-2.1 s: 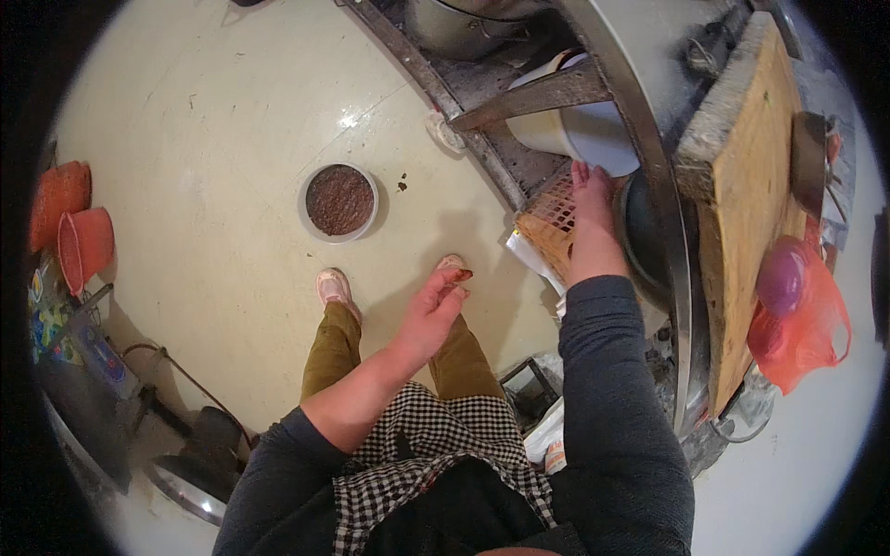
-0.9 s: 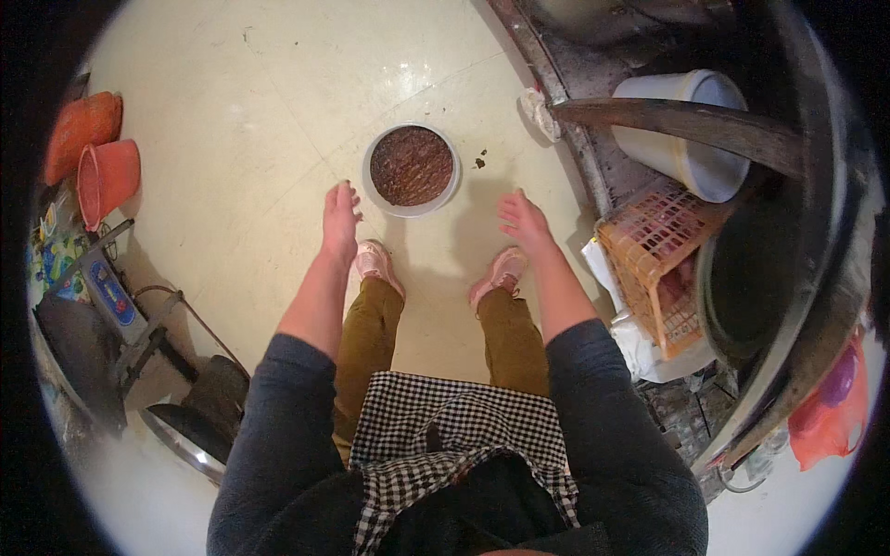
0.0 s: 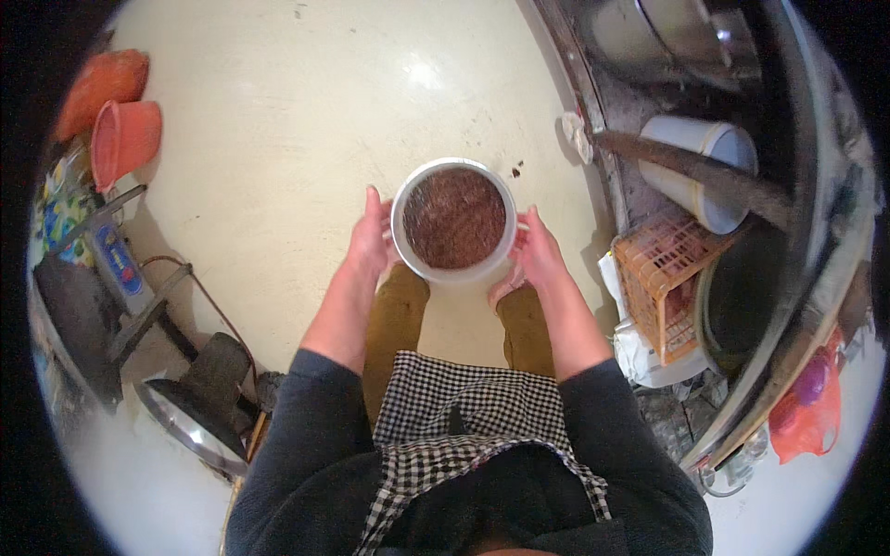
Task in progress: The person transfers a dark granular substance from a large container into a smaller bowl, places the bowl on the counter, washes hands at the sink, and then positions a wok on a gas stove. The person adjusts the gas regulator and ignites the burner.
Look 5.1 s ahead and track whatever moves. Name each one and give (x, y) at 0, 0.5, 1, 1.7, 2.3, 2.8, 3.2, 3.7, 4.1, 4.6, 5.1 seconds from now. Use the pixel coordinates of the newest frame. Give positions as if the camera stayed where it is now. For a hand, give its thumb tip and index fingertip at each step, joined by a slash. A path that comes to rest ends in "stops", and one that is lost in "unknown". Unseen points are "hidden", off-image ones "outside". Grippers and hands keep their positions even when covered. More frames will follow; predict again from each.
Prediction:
translucent tub of brown paste: (453, 221) (214, 351) hidden hidden hidden hidden hidden hidden hidden hidden hidden
left hand: (369, 190)/(394, 204) (117, 316)/(157, 325) unknown
right hand: (533, 209)/(511, 216) (505, 176)/(420, 216) unknown

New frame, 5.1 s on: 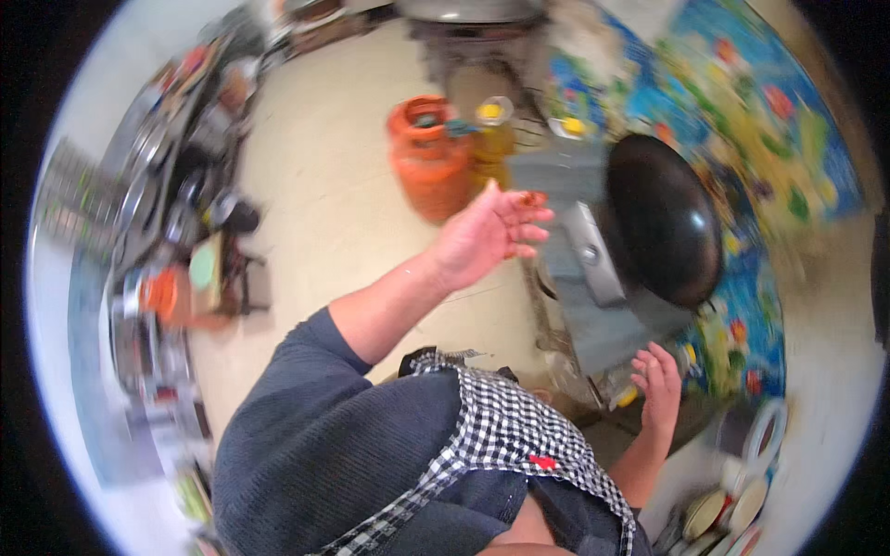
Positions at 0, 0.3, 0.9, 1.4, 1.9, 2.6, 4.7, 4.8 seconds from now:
left hand: (491, 179)/(543, 198) (185, 272)/(206, 252) (192, 176)/(208, 161) (183, 137)/(192, 129) (156, 122)/(159, 120) (157, 120)/(158, 123) (251, 152)/(255, 157) (251, 154)/(255, 158)
right hand: (655, 358)/(653, 345) (455, 230)/(452, 219) (350, 117)/(350, 115) (290, 79)/(294, 81) (292, 47)/(294, 47) (238, 64)/(238, 67) (215, 193)/(217, 193) (227, 192)/(229, 192)

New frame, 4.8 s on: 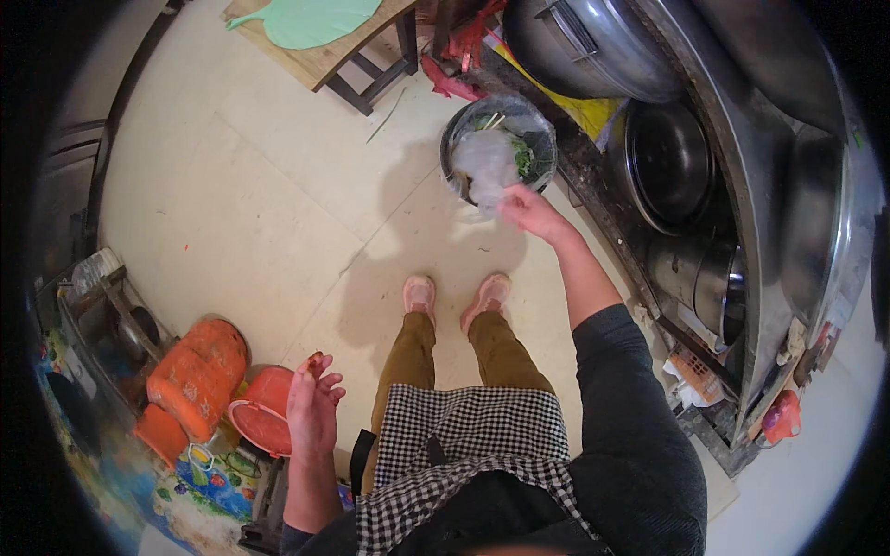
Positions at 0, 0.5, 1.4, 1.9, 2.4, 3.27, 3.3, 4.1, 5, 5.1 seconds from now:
small clear plastic wrap: hidden hidden (613, 269) (627, 420) (618, 383) (600, 319) (600, 318) (603, 323) (570, 316) (569, 314)
left hand: (304, 372)/(316, 356) (306, 359)/(315, 346) (568, 319)/(561, 272) (612, 419)/(621, 409) (595, 409)/(602, 395) (569, 379)/(569, 365) (569, 381)/(569, 366) (579, 393)/(584, 378) (563, 400)/(568, 385) (567, 403)/(572, 388)
right hand: (510, 194)/(510, 195) (501, 135)/(503, 135) (631, 299)/(626, 297) (625, 435)/(626, 420) (622, 383)/(623, 378) (599, 322)/(602, 323) (600, 322)/(602, 322) (609, 325)/(610, 319) (574, 319)/(575, 312) (572, 315)/(569, 304)

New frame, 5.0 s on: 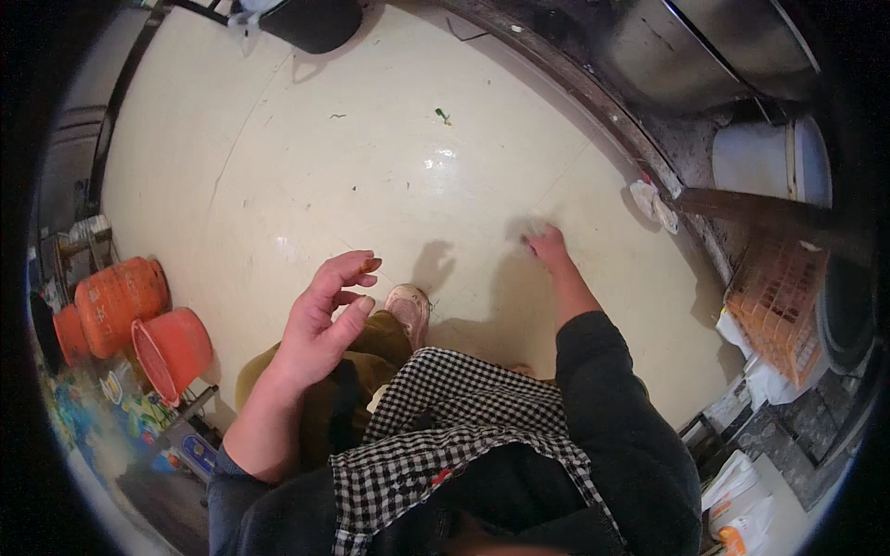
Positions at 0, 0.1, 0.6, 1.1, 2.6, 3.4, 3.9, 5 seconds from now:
small clear plastic wrap: (526, 232) (500, 207) (583, 265) (661, 532) hidden hidden hidden hidden
left hand: (371, 308)/(374, 260) (379, 316)/(380, 267) (447, 375)/(451, 341) (204, 464)/(189, 419) unknown
right hand: (533, 236)/(535, 226) (505, 206)/(499, 191) (587, 278)/(577, 246) (660, 539)/(668, 514) outside/(541, 533) outside outside outside

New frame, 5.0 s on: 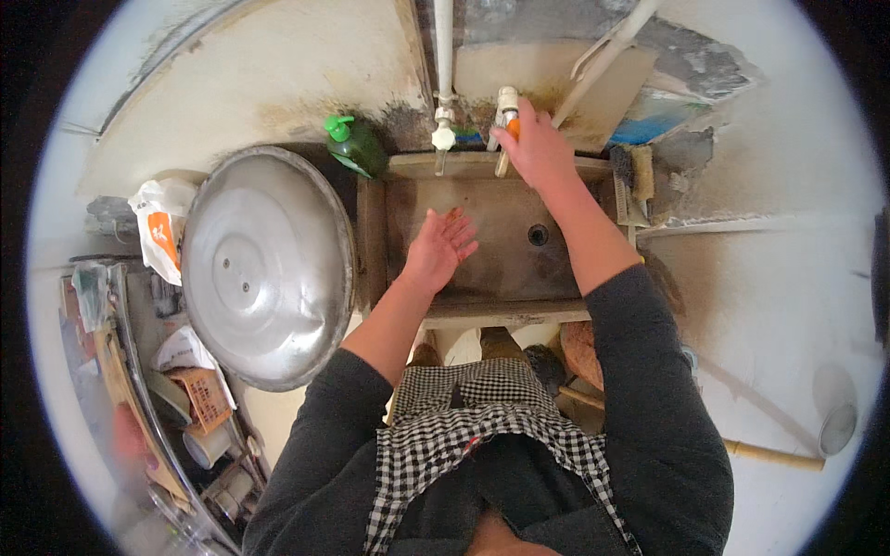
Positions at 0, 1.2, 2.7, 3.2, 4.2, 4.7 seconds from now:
left hand: (430, 210)/(460, 212) (488, 199)/(506, 205) (486, 184)/(498, 190) (480, 183)/(493, 187) (495, 196)/(502, 197) (486, 188)/(503, 196)
right hand: (500, 135)/(527, 116) (482, 202)/(482, 205) (482, 190)/(482, 191) (481, 193)/(479, 195) (497, 182)/(484, 188) (486, 185)/(483, 192)

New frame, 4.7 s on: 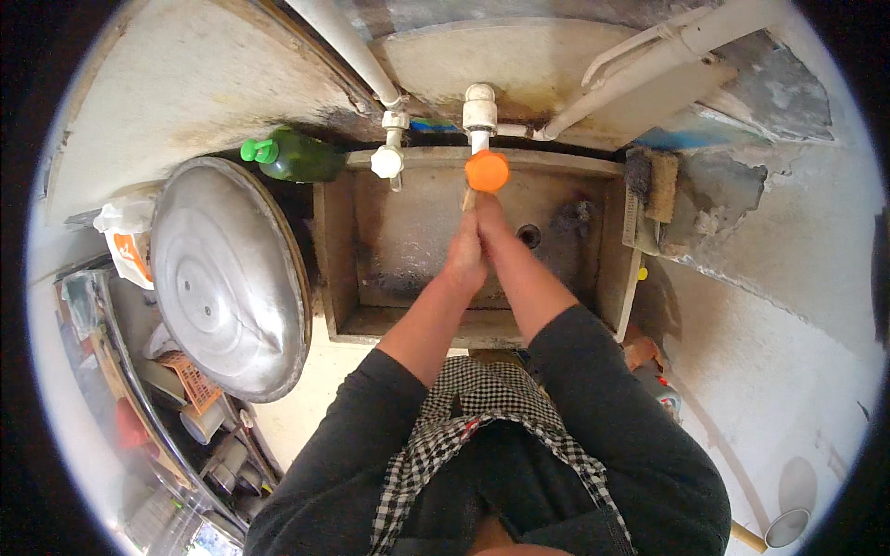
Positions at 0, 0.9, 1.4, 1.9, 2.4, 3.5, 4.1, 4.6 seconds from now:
left hand: (457, 201)/(481, 205) (460, 213)/(476, 219) (470, 209)/(482, 213) (470, 207)/(473, 222) (476, 240)/(468, 235) (451, 204)/(473, 201) (476, 218)/(472, 210) (477, 225)/(477, 216)
right hand: (460, 193)/(460, 196) (472, 204)/(462, 209) (471, 195)/(464, 211) (476, 197)/(456, 215) (463, 210)/(461, 215) (450, 187)/(439, 190) (444, 213)/(451, 215) (439, 203)/(440, 211)

